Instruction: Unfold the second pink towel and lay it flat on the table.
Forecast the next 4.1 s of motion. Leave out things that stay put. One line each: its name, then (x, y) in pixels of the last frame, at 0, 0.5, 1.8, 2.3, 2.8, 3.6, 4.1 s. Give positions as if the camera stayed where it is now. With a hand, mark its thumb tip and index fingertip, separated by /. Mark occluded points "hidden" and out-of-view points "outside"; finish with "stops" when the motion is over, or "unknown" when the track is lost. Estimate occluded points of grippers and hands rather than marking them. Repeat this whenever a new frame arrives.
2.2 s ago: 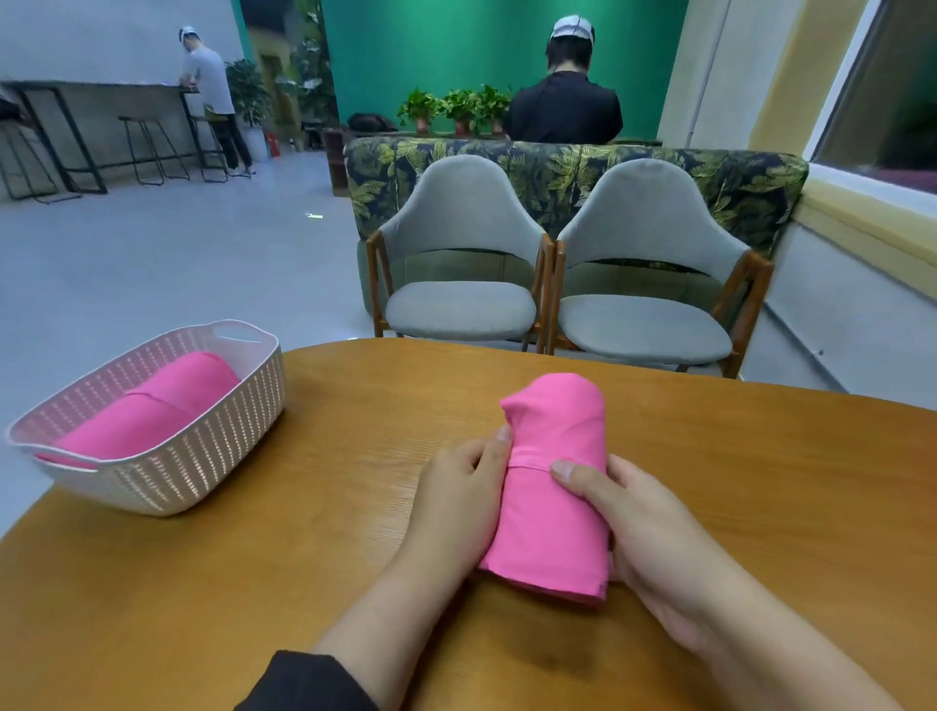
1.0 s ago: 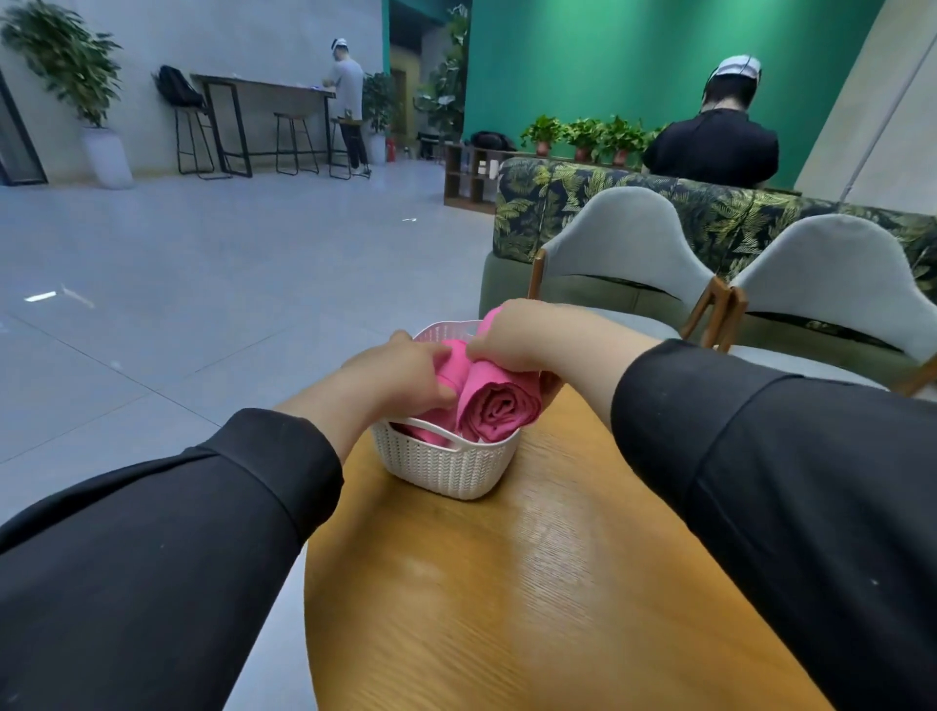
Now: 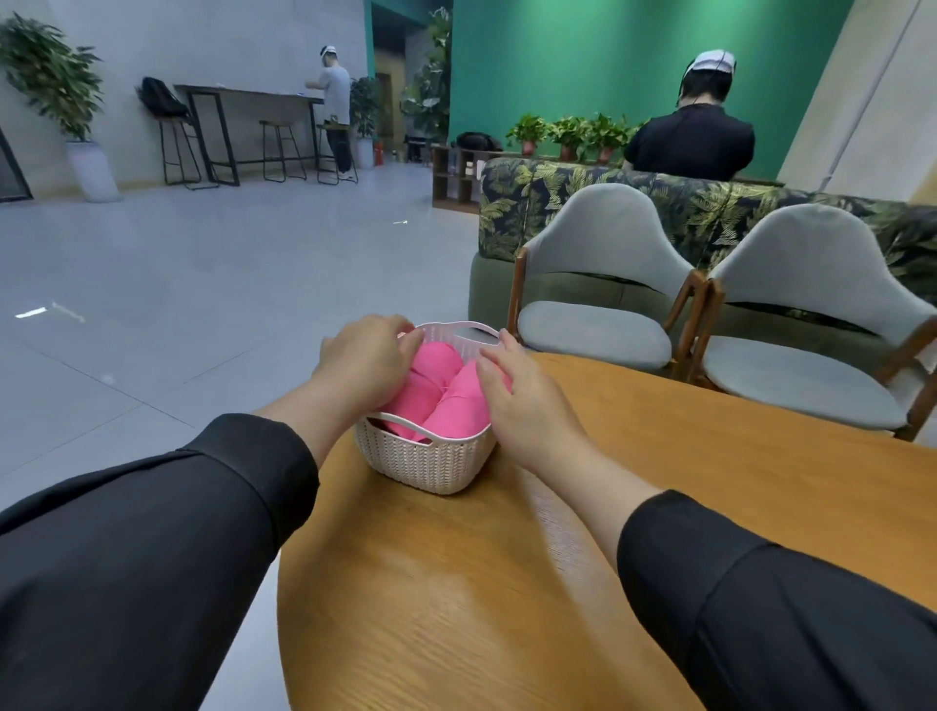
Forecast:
left hand: (420, 329)/(415, 331) (415, 316)/(406, 339) outside outside outside outside/(902, 544) (760, 422)/(777, 430)
right hand: (478, 365)/(470, 358) (428, 383)/(432, 373) outside outside outside outside/(926, 501) outside

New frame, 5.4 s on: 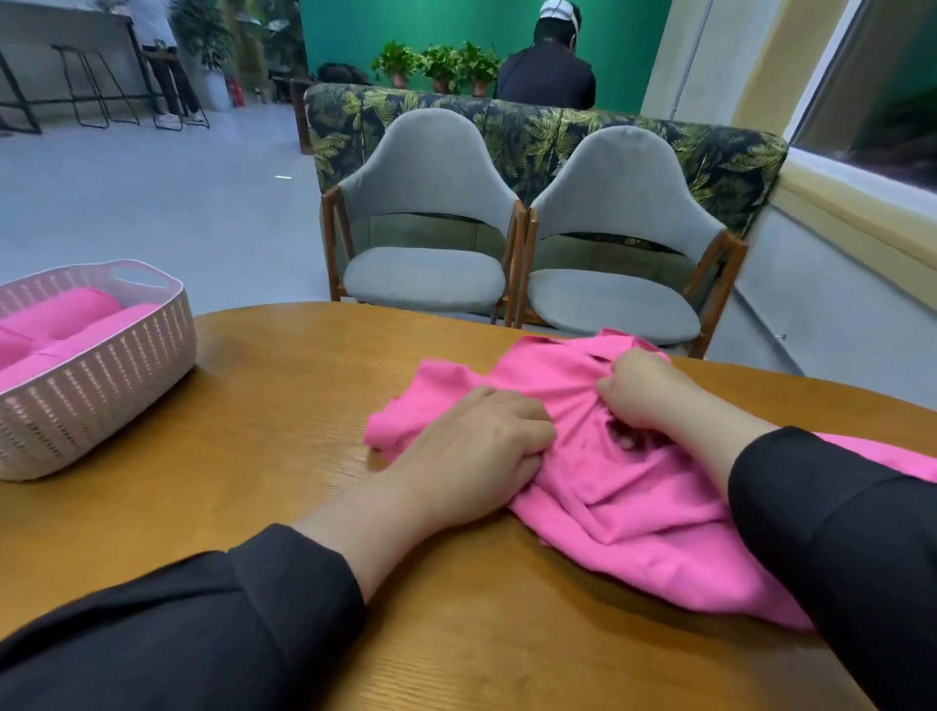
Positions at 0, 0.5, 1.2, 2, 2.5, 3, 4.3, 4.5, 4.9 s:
large pink towel: (615, 476) (630, 455) (606, 439) (608, 438) (613, 447) (613, 442) (690, 472) (711, 495) (761, 532)
left hand: (528, 459)/(527, 464) (586, 472)/(573, 411) (577, 438)/(566, 429) (441, 336)/(454, 313) (504, 383)/(490, 387) (480, 338)/(476, 332) (573, 432)/(566, 363) (535, 413)/(570, 381) (684, 569)/(659, 536)
right hand: (609, 379)/(619, 397) (566, 404)/(573, 350) (575, 401)/(581, 366) (605, 356)/(613, 333) (585, 377)/(582, 350) (608, 356)/(625, 330) (594, 398)/(590, 375) (599, 434)/(601, 397) (646, 524)/(649, 459)

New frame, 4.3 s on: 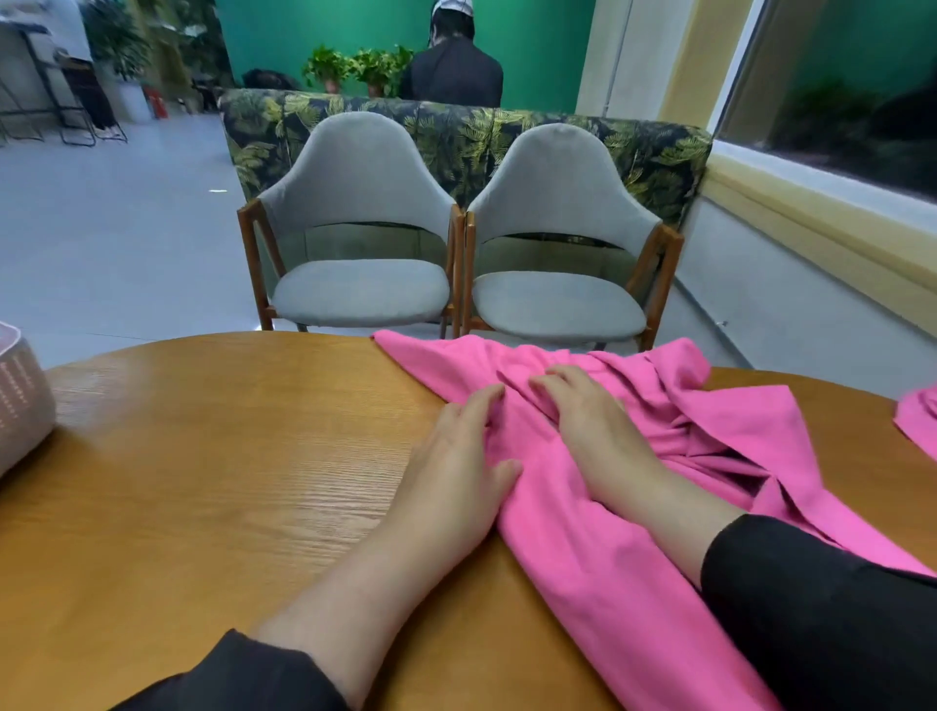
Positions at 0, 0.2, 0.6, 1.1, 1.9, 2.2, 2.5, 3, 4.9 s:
large pink towel: (637, 506) (650, 525) (693, 557) (679, 599) (620, 615) (615, 575) (634, 536) (563, 499) (530, 483)
left hand: (515, 462)/(501, 384) (471, 444)/(508, 403) (639, 622)/(612, 579) (452, 517)/(439, 512) (486, 449)/(457, 495) (649, 416)/(623, 412) (668, 414)/(652, 391) (666, 436)/(626, 383) (378, 374)/(369, 387)
right hand: (536, 418)/(532, 392) (543, 459)/(544, 415) (597, 565)/(597, 483) (637, 578)/(635, 487) (687, 481)/(696, 434) (732, 455)/(717, 426) (838, 442)/(817, 409) (677, 381)/(678, 361) (475, 377)/(488, 354)

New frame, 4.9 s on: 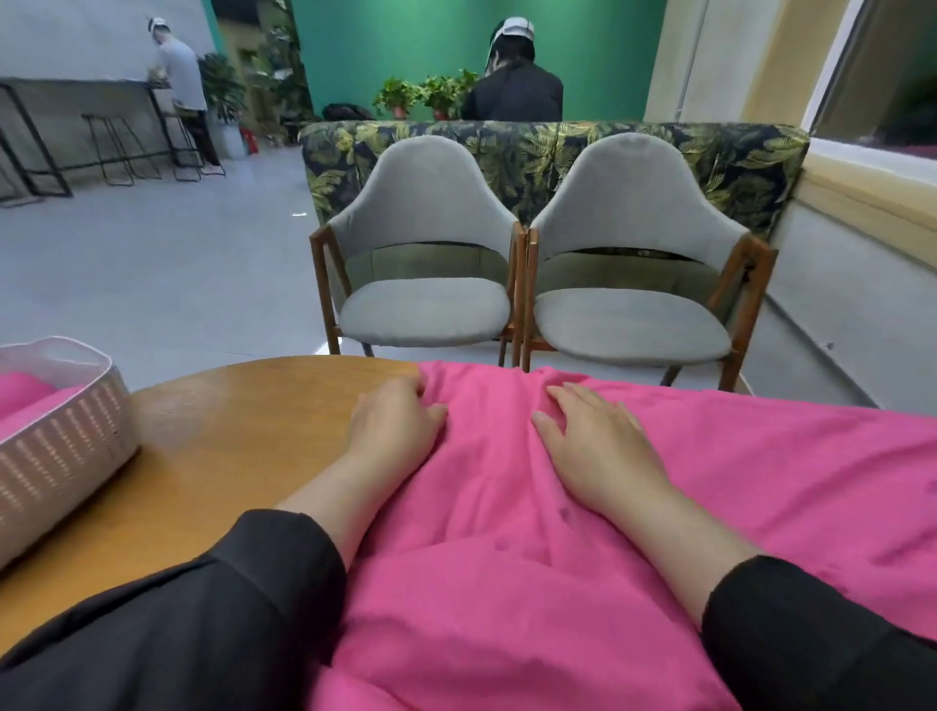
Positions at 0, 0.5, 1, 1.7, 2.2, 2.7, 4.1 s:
large pink towel: (600, 535) (577, 511) (573, 512) (571, 504) (578, 498) (584, 530) outside
left hand: (435, 404)/(426, 417) (429, 356)/(446, 364) (423, 371)/(444, 379) (354, 362)/(355, 317) (302, 362)/(305, 317) (375, 350)/(342, 320) (307, 578)/(316, 491)

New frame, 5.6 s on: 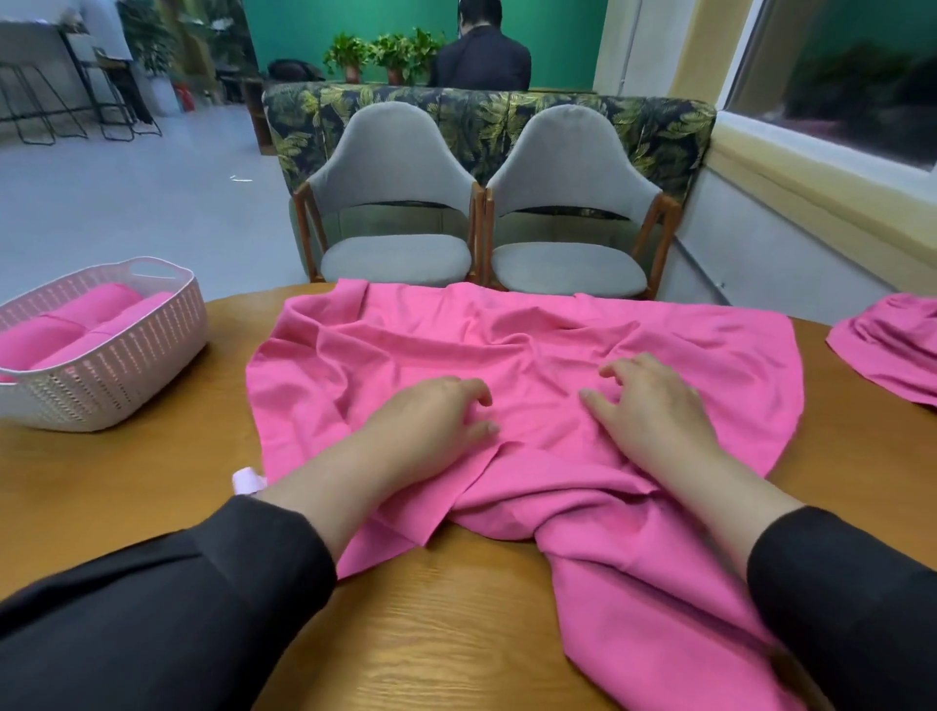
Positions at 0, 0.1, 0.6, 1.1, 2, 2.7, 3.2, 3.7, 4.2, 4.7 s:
large pink towel: (534, 425) (533, 426) (522, 425) (507, 407) (509, 401) (523, 417) (535, 416) (545, 428) (565, 420) (562, 405)
left hand: (497, 425)/(488, 404) (511, 441)/(501, 395) (502, 439)/(482, 410) (548, 402)/(545, 362) (656, 476)/(632, 442) (626, 494)/(618, 481) (703, 466)/(710, 497) (715, 527)/(713, 492) (607, 332)/(619, 323) (621, 330)/(604, 308)
right hand: (583, 392)/(606, 370) (608, 401)/(652, 384) (619, 398)/(644, 366) (615, 372)/(629, 341) (646, 444)/(639, 428) (691, 480)/(725, 487) (811, 379)/(800, 405) (802, 457)/(798, 412) (724, 337)/(711, 323) (670, 323)/(702, 310)

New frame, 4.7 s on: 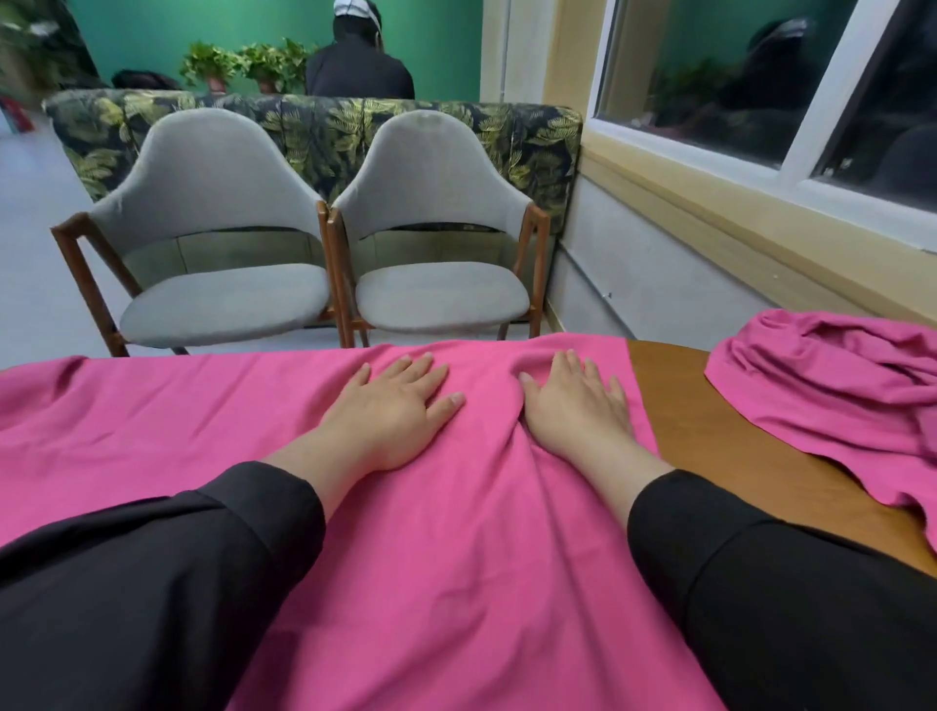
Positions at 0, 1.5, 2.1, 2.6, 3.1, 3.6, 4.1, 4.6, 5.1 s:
large pink towel: (395, 506) (422, 499) (309, 498) (286, 492) (278, 519) (235, 624) outside outside outside
left hand: (458, 394)/(445, 360) (510, 406)/(483, 371) (205, 365)/(219, 372) (22, 373)/(30, 381) (86, 438)/(99, 420) outside outside outside outside
right hand: (525, 374)/(566, 349) (589, 330)/(597, 312) (256, 402)/(274, 366) (171, 408)/(205, 376) (170, 400)/(211, 425) outside outside outside outside

